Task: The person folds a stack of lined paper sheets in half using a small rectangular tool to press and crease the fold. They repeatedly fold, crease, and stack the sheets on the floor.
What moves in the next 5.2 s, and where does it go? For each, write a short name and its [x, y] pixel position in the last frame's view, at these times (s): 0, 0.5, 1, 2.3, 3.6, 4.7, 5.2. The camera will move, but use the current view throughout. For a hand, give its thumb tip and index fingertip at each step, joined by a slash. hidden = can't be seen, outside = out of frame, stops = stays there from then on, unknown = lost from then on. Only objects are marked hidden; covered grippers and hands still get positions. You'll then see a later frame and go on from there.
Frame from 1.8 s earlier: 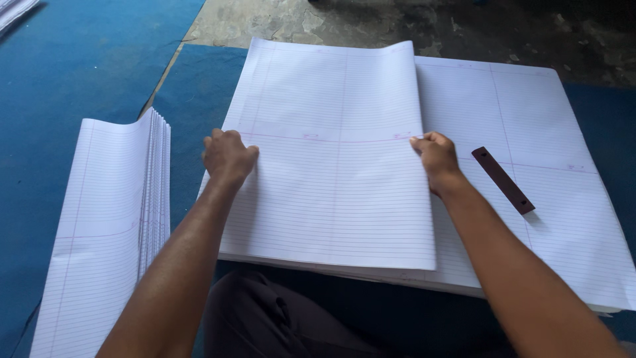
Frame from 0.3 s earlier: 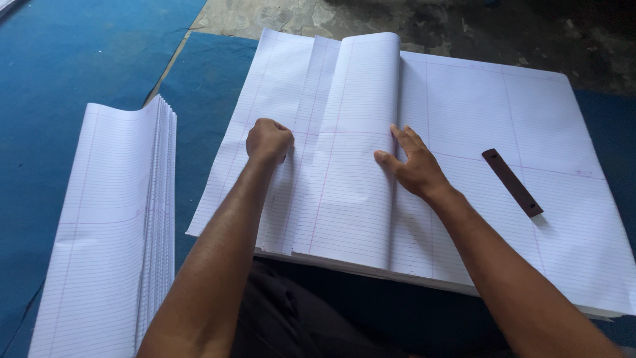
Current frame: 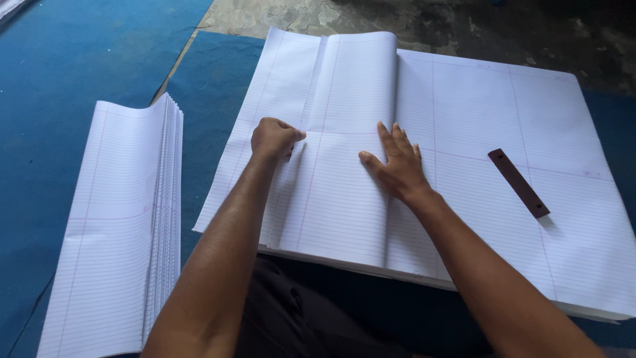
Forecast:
dark brown rectangular creasing tool: [519, 183] [519, 183] [519, 183] [519, 183] [387, 169] [395, 122] [391, 81]
bundle of lined paper sheets: [343, 144] [339, 145] [340, 146] [343, 143] [349, 142] [354, 129] [354, 124]
left hand: [303, 136]/[296, 139] [296, 137]/[294, 135] [295, 139]/[294, 136] [315, 143]/[313, 137] [332, 171]/[344, 123] [336, 162]/[347, 113] [333, 153]/[343, 107]
right hand: [361, 155]/[382, 125] [349, 158]/[371, 125] [348, 160]/[370, 127] [455, 152]/[473, 125] [404, 174]/[378, 168] [396, 132]/[384, 128] [396, 91]/[383, 81]

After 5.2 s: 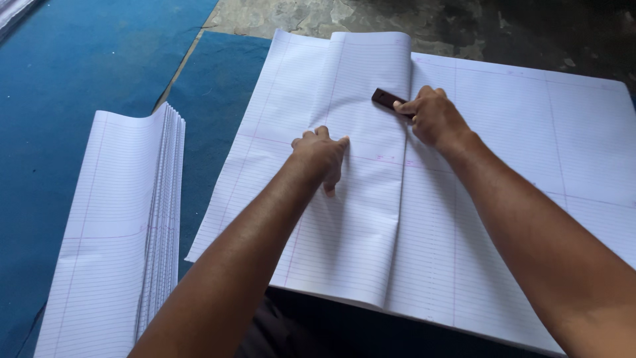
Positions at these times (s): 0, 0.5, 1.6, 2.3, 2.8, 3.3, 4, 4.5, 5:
dark brown rectangular creasing tool: [403, 108] [402, 66] [407, 88] [404, 190] [401, 271] [389, 348] [585, 292] outside outside
bundle of lined paper sheets: [358, 161] [355, 144] [357, 157] [361, 181] [366, 190] [366, 193] [368, 194] [377, 197] [386, 192]
left hand: [331, 197]/[346, 139] [327, 178]/[344, 125] [329, 190]/[346, 134] [337, 215]/[347, 157] [341, 222]/[350, 165] [341, 224]/[347, 167] [345, 226]/[360, 203] [353, 236]/[367, 214] [399, 238]/[386, 216]
right hand: [409, 120]/[395, 107] [406, 82]/[396, 64] [413, 105]/[400, 85] [414, 200]/[393, 185] [410, 283]/[391, 272] outside/[385, 349] [603, 319]/[580, 291] outside outside

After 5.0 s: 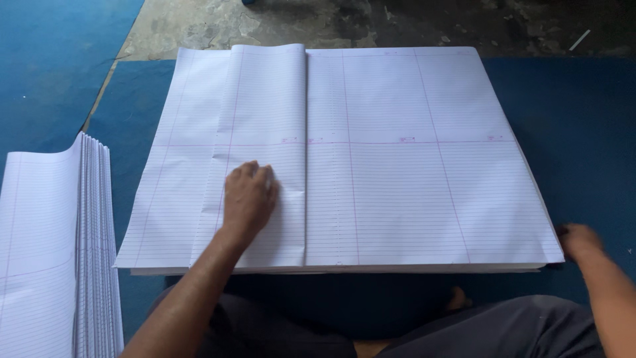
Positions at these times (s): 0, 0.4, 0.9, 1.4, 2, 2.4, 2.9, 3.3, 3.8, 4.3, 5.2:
dark brown rectangular creasing tool: [559, 239] [556, 265] hidden hidden hidden hidden hidden hidden hidden hidden hidden
bundle of lined paper sheets: [260, 148] [258, 150] [254, 151] [253, 148] [249, 117] [244, 148] [225, 150] [122, 159] outside [14, 283] [29, 275]
left hand: [277, 181]/[268, 168] [313, 190]/[283, 163] [295, 159]/[282, 130] [272, 138]/[277, 140] [190, 84]/[197, 73] [191, 150]/[185, 142] [176, 150]/[161, 130] [54, 161]/[27, 136] outside outside outside
right hand: [555, 228]/[551, 224] [564, 215]/[567, 213] [495, 139]/[504, 129] [344, 168]/[345, 159] [264, 144]/[269, 151] [256, 171]/[273, 164] [223, 171]/[241, 156] [108, 188]/[133, 167] outside/[0, 253] outside/[15, 290] [14, 312]/[59, 279]

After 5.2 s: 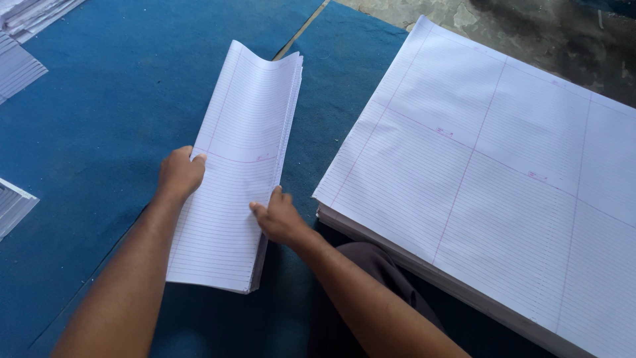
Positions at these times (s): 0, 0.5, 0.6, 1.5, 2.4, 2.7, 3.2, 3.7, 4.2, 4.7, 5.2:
bundle of lined paper sheets: [522, 174] [522, 174] [522, 174] [522, 174] [522, 174] [522, 174] [515, 192] [515, 191] [511, 186] [519, 187] [518, 186]
left hand: [207, 150]/[191, 142] [204, 146]/[197, 144] [204, 144]/[192, 138] [326, 126]/[322, 97] [628, 311]/[630, 308] outside outside outside outside outside outside
right hand: [254, 202]/[279, 190] [245, 205]/[278, 182] [245, 205]/[276, 182] [344, 177]/[353, 139] outside outside outside outside outside outside outside

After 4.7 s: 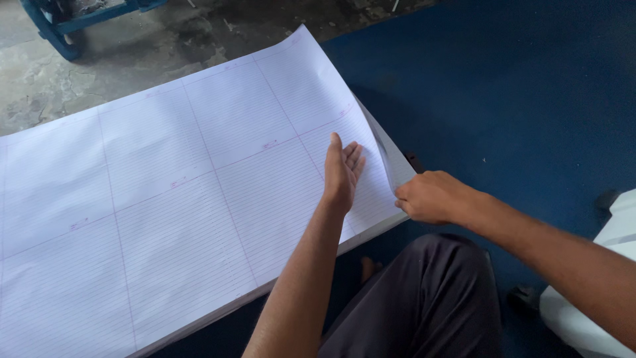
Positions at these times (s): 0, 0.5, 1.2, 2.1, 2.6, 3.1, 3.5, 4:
left hand: [334, 138]/[338, 143] [320, 122]/[329, 128] [301, 111]/[312, 115] [342, 107]/[316, 103] [336, 115]/[304, 95] [350, 106]/[332, 106] [348, 107]/[332, 104] [346, 112]/[334, 106]
right hand: [399, 204]/[409, 205] [411, 203]/[422, 203] [410, 198]/[418, 197] [403, 197]/[407, 198] stops

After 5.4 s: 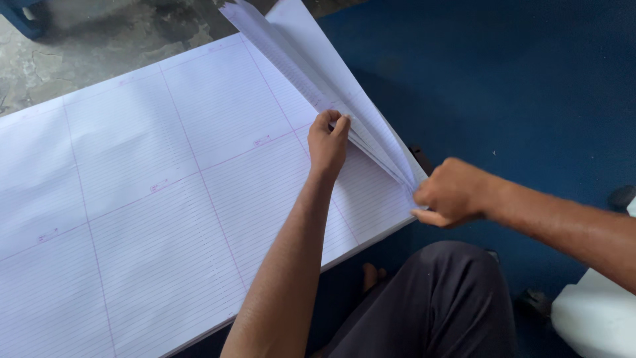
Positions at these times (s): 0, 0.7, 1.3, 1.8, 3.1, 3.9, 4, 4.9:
bundle of lined paper sheets: [200, 172] [202, 173] [200, 179] [202, 180] [198, 189] [167, 204] [153, 211] [47, 262]
left hand: [346, 117]/[344, 120] [381, 141]/[354, 110] [387, 253]/[372, 178] [389, 250]/[370, 186] [247, 137]/[248, 141] [105, 218]/[101, 221] [83, 228]/[81, 230] outside
right hand: [416, 215]/[432, 205] [386, 129]/[385, 139] [377, 142]/[387, 126] [385, 139]/[386, 126] [268, 194]/[271, 184] [192, 204]/[209, 156] [183, 206]/[203, 156] [104, 251]/[124, 185]

